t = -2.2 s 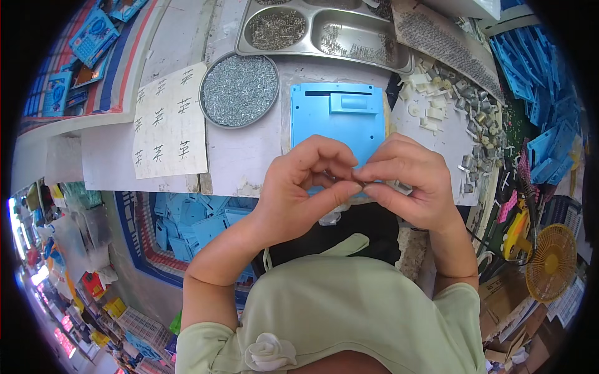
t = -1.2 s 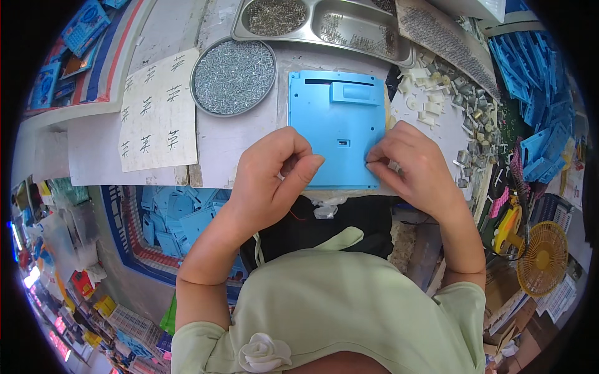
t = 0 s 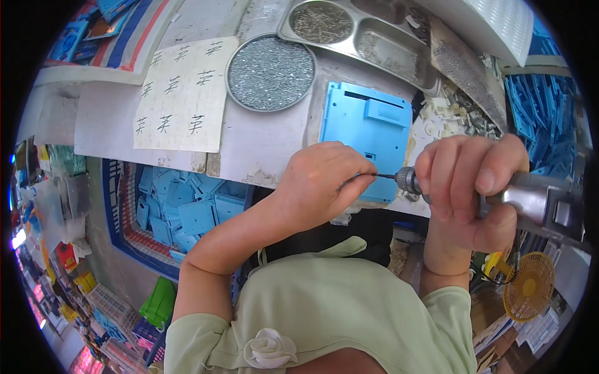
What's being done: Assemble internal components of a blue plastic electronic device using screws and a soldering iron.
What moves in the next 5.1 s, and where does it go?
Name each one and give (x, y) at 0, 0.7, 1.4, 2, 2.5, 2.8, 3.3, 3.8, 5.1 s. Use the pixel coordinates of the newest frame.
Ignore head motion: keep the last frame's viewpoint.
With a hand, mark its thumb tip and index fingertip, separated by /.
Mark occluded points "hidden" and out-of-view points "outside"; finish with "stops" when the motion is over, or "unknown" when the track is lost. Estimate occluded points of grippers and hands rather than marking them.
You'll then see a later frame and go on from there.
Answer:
grey electric screwdriver: (510, 194) (506, 214) (494, 247) (490, 237) (493, 185) (504, 166) (490, 91) (512, 166) (428, 66)
left hand: (362, 178)/(370, 172) (271, 59)/(265, 57) (368, 159)/(370, 150) (370, 160)/(378, 150) (369, 162)/(383, 150) (368, 164)/(377, 152) (371, 166)/(379, 156) (361, 167)/(360, 157) (350, 160)/(340, 160)
right hand: (508, 242)/(485, 177) (496, 252)/(488, 189) (454, 265)/(464, 229) (424, 259)/(449, 229) (434, 205)/(450, 178) (479, 187)/(478, 158) (443, 89)/(450, 79) (522, 254)/(494, 175) (347, 91)/(375, 70)

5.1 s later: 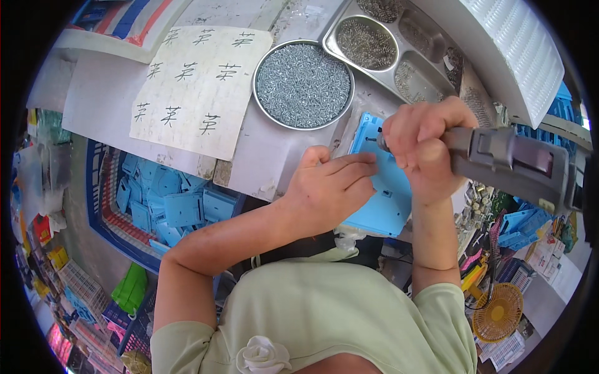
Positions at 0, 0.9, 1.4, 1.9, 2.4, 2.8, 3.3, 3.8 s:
grey electric screwdriver: (482, 154) (486, 241) (485, 246) (441, 257) (486, 267) (466, 289) (403, 315) (507, 234)
left hand: (364, 191)/(357, 191) (351, 191)/(352, 188) (347, 193)/(348, 184) (305, 83)/(299, 83) (338, 205)/(343, 201) (331, 216)/(349, 202) (318, 172)/(345, 154) (374, 205)/(396, 194)
right hand: (404, 151)/(432, 135) (478, 313)/(460, 238) (465, 322)/(459, 244) (348, 266)/(376, 228) (476, 346)/(473, 284) (441, 352)/(435, 289) (335, 318)/(357, 275) (493, 222)/(494, 209)

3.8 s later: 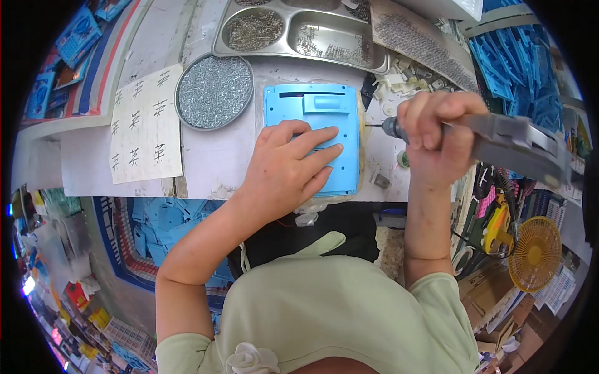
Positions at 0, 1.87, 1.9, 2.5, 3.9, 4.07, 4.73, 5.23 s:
grey electric screwdriver: (487, 140) (558, 120) (555, 118) hidden hidden hidden hidden hidden
blue casing with circuit board: hidden (83, 37) (73, 46) (299, 137) (310, 140) stops
left hand: (320, 170)/(336, 149) (72, 53)/(68, 63) (67, 59)/(63, 68) (235, 144)/(235, 136) (318, 226)/(327, 216) (273, 203)/(270, 202) (278, 209)/(279, 200) (280, 209)/(281, 200)
right hand: (441, 124)/(438, 109) (505, 146)/(501, 112) (503, 142)/(500, 109) (368, 98)/(314, 104) (334, 199)/(328, 176) (309, 200)/(301, 181) (387, 122)/(387, 109) unknown

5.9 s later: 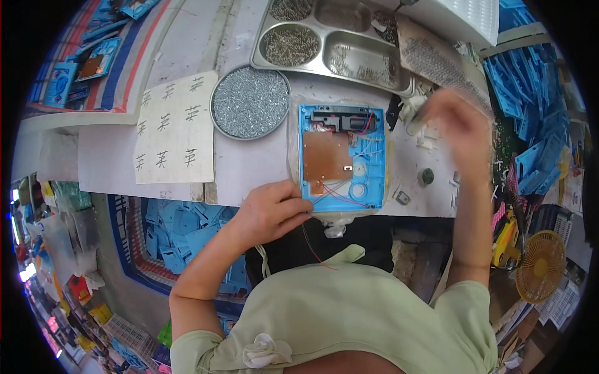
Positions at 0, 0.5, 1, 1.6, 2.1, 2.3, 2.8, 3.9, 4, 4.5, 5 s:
small round black speaker: (366, 47) (356, 189) stops
white plastic plunger button: hidden hidden hidden (423, 141) (454, 156) (450, 153) (395, 183) (415, 185) (412, 178) (369, 167) (362, 168)
left hand: (304, 217)/(308, 209) (302, 217)/(307, 206) (302, 218)/(305, 207) (345, 77)/(342, 68) (368, 55)/(366, 47) (349, 51)/(346, 38) (344, 185)/(357, 176) (367, 152)/(359, 148) (367, 152)/(361, 146) (344, 158)/(343, 153) (342, 159)/(340, 152)
right hand: (440, 102)/(438, 93) (364, 195)/(361, 183) (362, 197)/(360, 185) (425, 150)/(427, 146) (450, 163)/(448, 147) (443, 161)/(447, 148) (390, 197)/(391, 177) (411, 193)/(411, 175) (407, 189)/(408, 170) (379, 178)/(379, 164) (373, 179)/(370, 164)

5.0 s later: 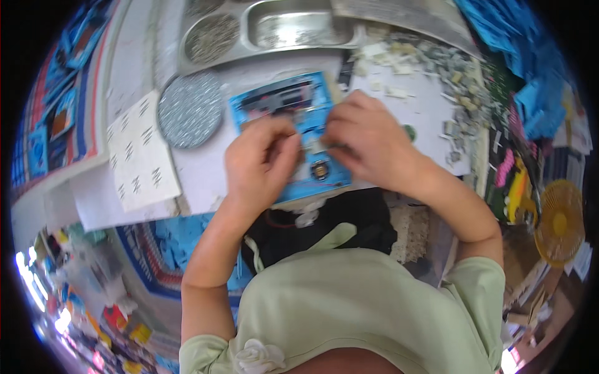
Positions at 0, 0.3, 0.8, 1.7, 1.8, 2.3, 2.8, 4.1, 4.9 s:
white plastic plunger button: (316, 147) (328, 145) stops
grey plastic plunger button: hidden (458, 133) (386, 132) (447, 147) (448, 146) (445, 140) (385, 92) (377, 56) (377, 58)
left hand: (296, 140)/(291, 134) (287, 142)/(284, 140) (385, 147)/(371, 129) (411, 32)/(412, 27) (415, 28)/(411, 22) (403, 15)/(402, 25) (373, 95)/(375, 91) (334, 47)/(334, 96) (333, 57)/(332, 107)
right hand: (340, 153)/(331, 138) (443, 133)/(451, 125) (393, 147)/(400, 128) (458, 167)/(456, 162) (459, 165)/(456, 159) (443, 156)/(441, 119) (390, 104)/(378, 74) (352, 85)/(376, 35) (354, 87)/(377, 39)

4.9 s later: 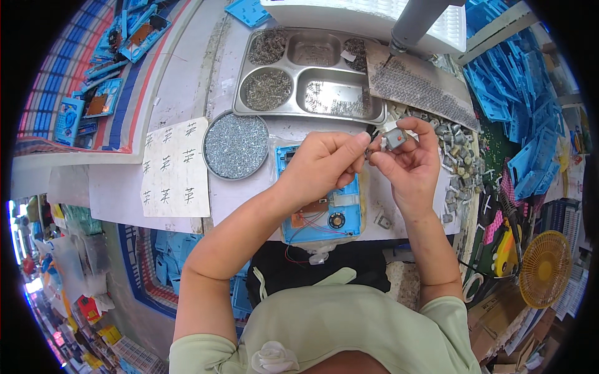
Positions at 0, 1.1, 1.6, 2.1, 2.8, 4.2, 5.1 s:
grey plastic plunger button: (394, 138) (388, 150) (393, 142) (408, 93) (423, 127) (365, 221) (357, 229)
left hand: (364, 135)/(357, 172) (359, 138)/(349, 181) (361, 179)/(358, 146) (342, 147)/(341, 133) (389, 140)/(401, 127) (350, 235)/(350, 212) (343, 232)/(344, 226)
right hand: (374, 158)/(396, 122) (367, 171)/(393, 134) (376, 162)/(394, 122) (394, 102)/(410, 81) (418, 146)/(416, 104) (368, 234)/(358, 202) (360, 239)/(360, 221)

